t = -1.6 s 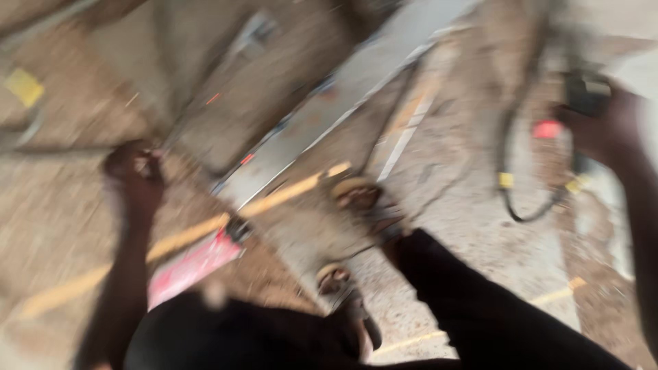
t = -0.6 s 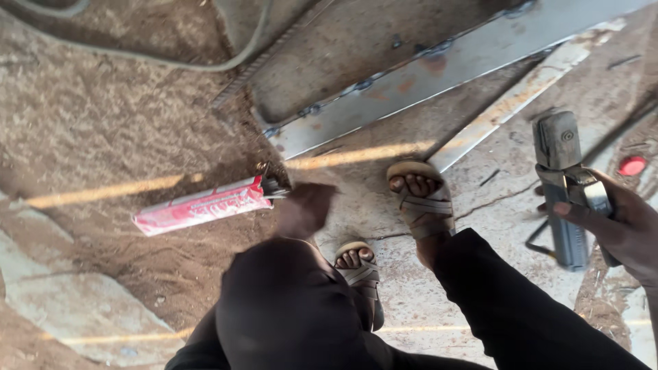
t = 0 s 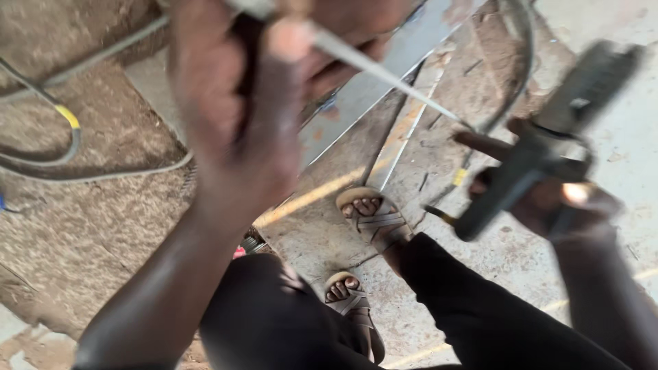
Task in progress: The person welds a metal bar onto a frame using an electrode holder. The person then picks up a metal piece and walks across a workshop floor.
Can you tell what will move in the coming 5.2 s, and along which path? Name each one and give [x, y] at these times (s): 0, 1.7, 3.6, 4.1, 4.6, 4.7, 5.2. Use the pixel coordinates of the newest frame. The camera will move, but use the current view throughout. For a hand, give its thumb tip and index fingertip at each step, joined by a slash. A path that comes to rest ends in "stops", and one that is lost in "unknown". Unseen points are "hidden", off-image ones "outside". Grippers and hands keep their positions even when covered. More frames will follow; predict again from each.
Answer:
black electrode holder with cable: [545, 139] [513, 151] hidden [632, 154] [645, 192] [646, 198] outside
thin welding electrode rod: [355, 60] [390, 113] hidden hidden hidden hidden outside
long welded metal bar frame: [375, 72] [375, 72] outside outside outside outside [266, 105]
left hand: [289, 53]/[287, 2] [427, 119]/[417, 112] unknown
right hand: [587, 200]/[508, 125] [499, 176]/[504, 146] unknown

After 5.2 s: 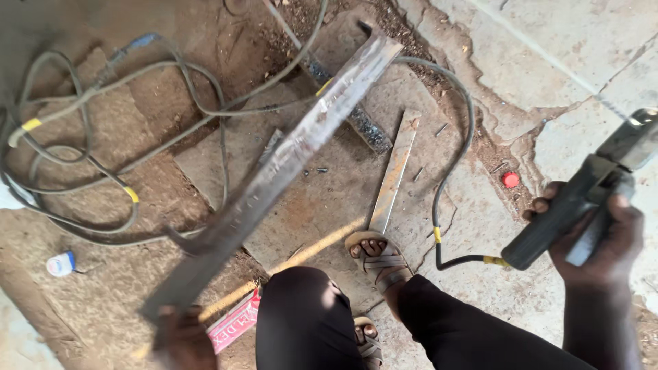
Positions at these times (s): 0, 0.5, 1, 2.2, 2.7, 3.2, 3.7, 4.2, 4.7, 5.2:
black electrode holder with cable: [596, 185] [578, 206] [613, 276] [506, 148] [545, 130] [552, 101] [608, 103] [585, 128] [562, 134] [561, 157]
thin welding electrode rod: [550, 59] [543, 72] [550, 80] [468, 99] [504, 26] [510, 15] [591, 24] [572, 19] [533, 45] [512, 86]
long welded metal bar frame: [283, 170] [333, 140] [331, 141] [337, 125] [336, 123] [341, 116] [331, 128] [333, 144] [325, 137] [314, 153]
left hand: [171, 312]/[184, 306] [271, 259]/[271, 257] [280, 237]/[282, 237] [269, 237]/[238, 211] [288, 238]/[259, 225] [281, 236]/[261, 223] [269, 249]/[245, 224] [299, 276]/[301, 267] [259, 249]/[260, 240] [242, 294]/[238, 283]
right hand: [621, 203]/[577, 188] [604, 213]/[570, 200] [626, 265]/[625, 238] [472, 187]/[512, 128] [508, 161]/[570, 114] [510, 122]/[556, 98] [559, 135]/[626, 84] [540, 152]/[587, 120] [518, 163]/[580, 113] [521, 190]/[575, 136]

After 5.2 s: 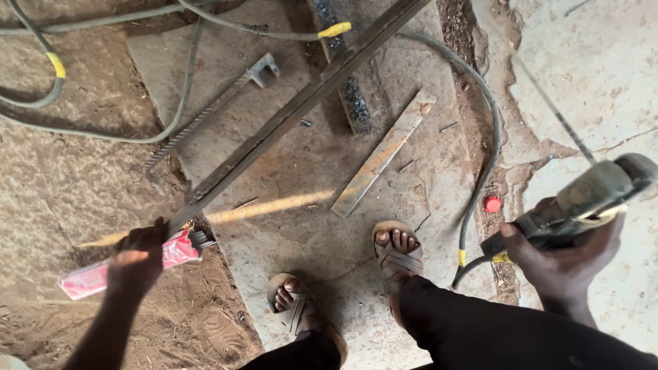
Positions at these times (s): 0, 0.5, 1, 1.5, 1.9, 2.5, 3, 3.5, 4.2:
black electrode holder with cable: [571, 208] [554, 158] [563, 164] [561, 172] [547, 173] [528, 181] [521, 176] [550, 172] [527, 181]
thin welding electrode rod: [553, 108] [511, 58] [522, 64] [529, 78] [514, 80] [494, 77] [487, 72] [531, 89] [499, 81]
left hand: [163, 237]/[162, 224] [151, 220]/[148, 214] [147, 219]/[143, 213] [142, 217]/[136, 214] [144, 217]/[137, 212] [142, 215]/[139, 214] [142, 216]/[137, 214] stops
right hand: [511, 228]/[595, 190] [508, 182]/[562, 151] [508, 187]/[561, 161] [502, 196]/[558, 168] [495, 193]/[545, 168] [478, 202]/[535, 177] [474, 199]/[532, 176] [501, 188]/[542, 175] [480, 200]/[538, 177]

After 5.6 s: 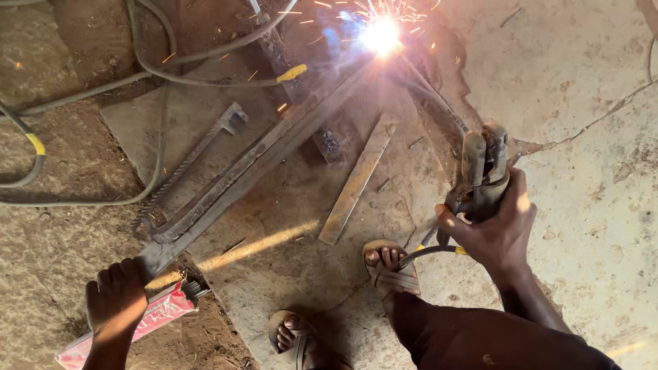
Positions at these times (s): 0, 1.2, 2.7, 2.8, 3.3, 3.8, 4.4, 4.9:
thin welding electrode rod: [432, 90] [430, 92] [427, 94] [427, 95] [446, 90] [429, 87] [425, 97] [425, 97]
left hand: [132, 274]/[126, 277] [132, 278]/[126, 274] [133, 277]/[124, 272] [132, 275]/[126, 272] [133, 273]/[129, 274] [149, 288]/[123, 276] [143, 286]/[120, 277] [135, 285]/[121, 279]

